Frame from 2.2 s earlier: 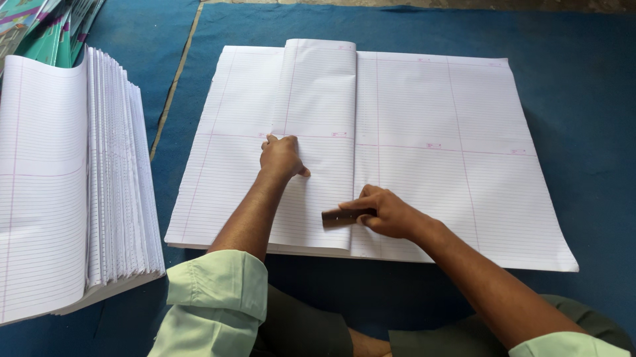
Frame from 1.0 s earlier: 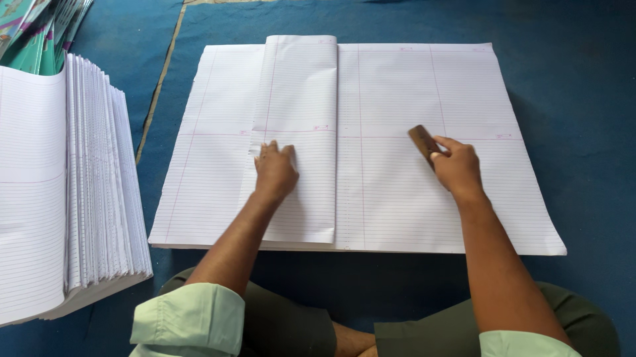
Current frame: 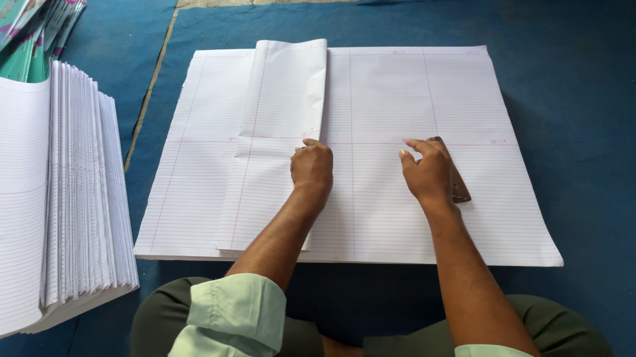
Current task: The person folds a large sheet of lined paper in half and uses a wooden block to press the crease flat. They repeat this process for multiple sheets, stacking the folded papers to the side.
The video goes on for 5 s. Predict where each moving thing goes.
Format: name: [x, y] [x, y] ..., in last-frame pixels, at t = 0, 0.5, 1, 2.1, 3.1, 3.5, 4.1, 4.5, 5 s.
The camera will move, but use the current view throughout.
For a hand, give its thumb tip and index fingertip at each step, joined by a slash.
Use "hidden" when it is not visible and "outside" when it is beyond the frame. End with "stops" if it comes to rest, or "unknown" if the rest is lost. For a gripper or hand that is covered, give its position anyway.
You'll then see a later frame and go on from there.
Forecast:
bundle of lined paper sheets: [281, 140] [293, 124] [320, 114] [308, 134] [162, 127] [47, 145] [34, 187] [40, 188] [41, 188]
left hand: [312, 162]/[304, 137] [307, 117]/[310, 116] [296, 102]/[299, 94] [293, 175]/[284, 167] [160, 164]/[153, 151] [58, 191]/[47, 178] [41, 232]/[24, 222] [44, 238]/[16, 227] [41, 237]/[16, 230]
right hand: [401, 153]/[408, 142] [362, 154]/[364, 152] [361, 155]/[353, 168] [352, 175]/[360, 169] [227, 171]/[241, 146] [125, 191]/[139, 159] [97, 233]/[119, 215] [97, 242]/[124, 199] [94, 241]/[134, 196]

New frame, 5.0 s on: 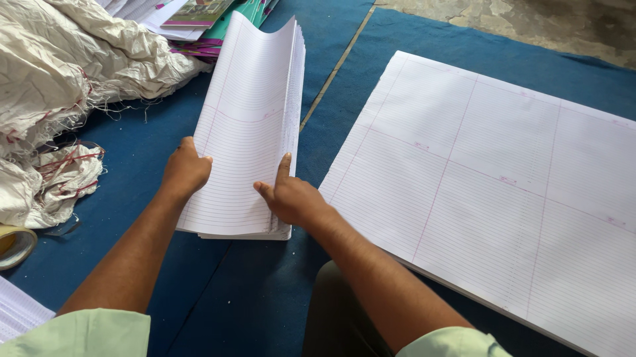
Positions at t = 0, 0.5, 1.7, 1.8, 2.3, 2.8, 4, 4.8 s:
left hand: [209, 158]/[192, 144] [297, 131]/[274, 88] [518, 281]/[523, 257] [545, 309]/[545, 276] outside/[625, 346] outside outside outside/[628, 275]
right hand: [257, 182]/[292, 156] [326, 159]/[342, 135] [593, 270]/[617, 267] [602, 273]/[626, 266] outside outside outside outside

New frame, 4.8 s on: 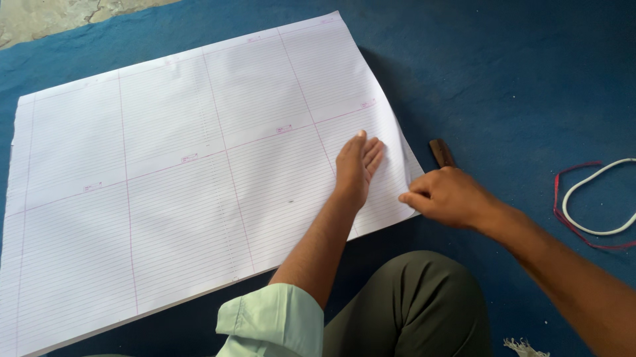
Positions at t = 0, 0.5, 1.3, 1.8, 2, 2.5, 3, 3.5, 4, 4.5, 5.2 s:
left hand: [361, 135]/[363, 139] [325, 119]/[339, 124] [301, 115]/[328, 117] [331, 113]/[331, 104] [333, 103]/[336, 104] [354, 105]/[338, 104] [356, 105]/[340, 104] [358, 108]/[342, 104] [363, 123]/[346, 94] [326, 102]/[351, 104] [277, 117]/[309, 100]
right hand: [404, 200]/[428, 215] [408, 221]/[433, 228] [420, 228]/[442, 227] [418, 228]/[445, 227] [418, 229]/[443, 229] [419, 229]/[441, 230] [420, 229]/[441, 230] [420, 229]/[440, 231] [420, 229]/[438, 231] [420, 229]/[440, 230] [421, 231]/[445, 227]

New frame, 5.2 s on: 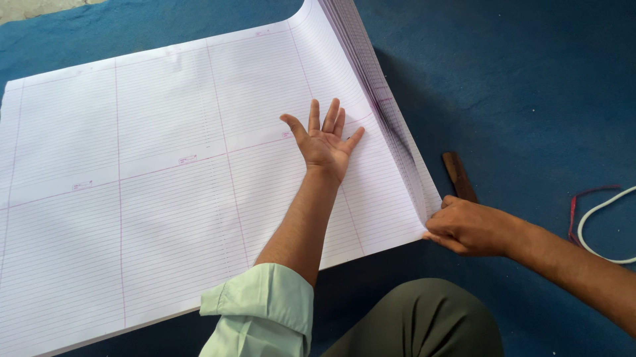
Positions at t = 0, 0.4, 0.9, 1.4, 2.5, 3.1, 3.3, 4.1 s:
left hand: [283, 118]/[316, 101] [315, 99]/[301, 93] [250, 101]/[240, 94] [250, 135]/[252, 127] [343, 111]/[346, 105] [381, 107]/[349, 100] stops

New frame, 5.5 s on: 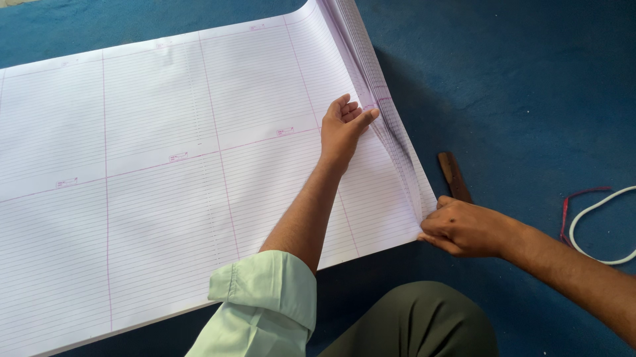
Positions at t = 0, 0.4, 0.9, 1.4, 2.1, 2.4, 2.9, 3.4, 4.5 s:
left hand: [376, 111]/[347, 98] [371, 122]/[336, 89] [383, 109]/[364, 104] [385, 112]/[364, 103] [375, 118]/[357, 95] [368, 118]/[364, 94] [386, 111]/[366, 104] [382, 115]/[365, 102] [387, 112]/[371, 108]

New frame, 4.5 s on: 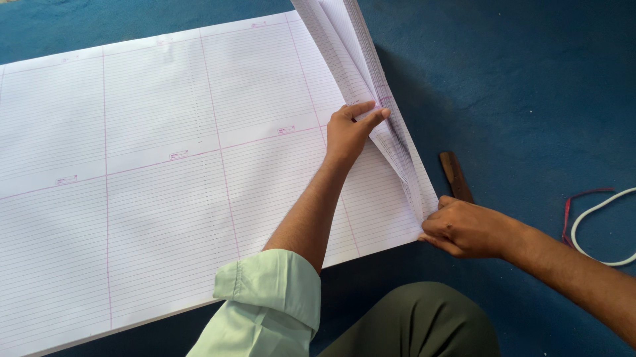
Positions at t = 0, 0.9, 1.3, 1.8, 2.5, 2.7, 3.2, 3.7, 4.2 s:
bundle of lined paper sheets: [213, 152] [214, 150] [214, 151] [214, 151] [215, 151] [215, 150] [221, 147] [231, 145] [236, 141]
left hand: [388, 111]/[373, 107] [370, 116]/[368, 121] [369, 114]/[369, 119] [384, 109]/[364, 87] [373, 107]/[369, 107] [372, 96]/[373, 107] [334, 103]/[333, 110] [258, 128]/[254, 133] [184, 161]/[180, 165]
right hand: [422, 245]/[441, 247] [429, 211]/[438, 231] [436, 125]/[436, 124] [401, 106]/[399, 112] [405, 119]/[410, 130] [395, 114]/[402, 124] [330, 116]/[346, 129] [297, 132]/[306, 111] [265, 148]/[283, 108]

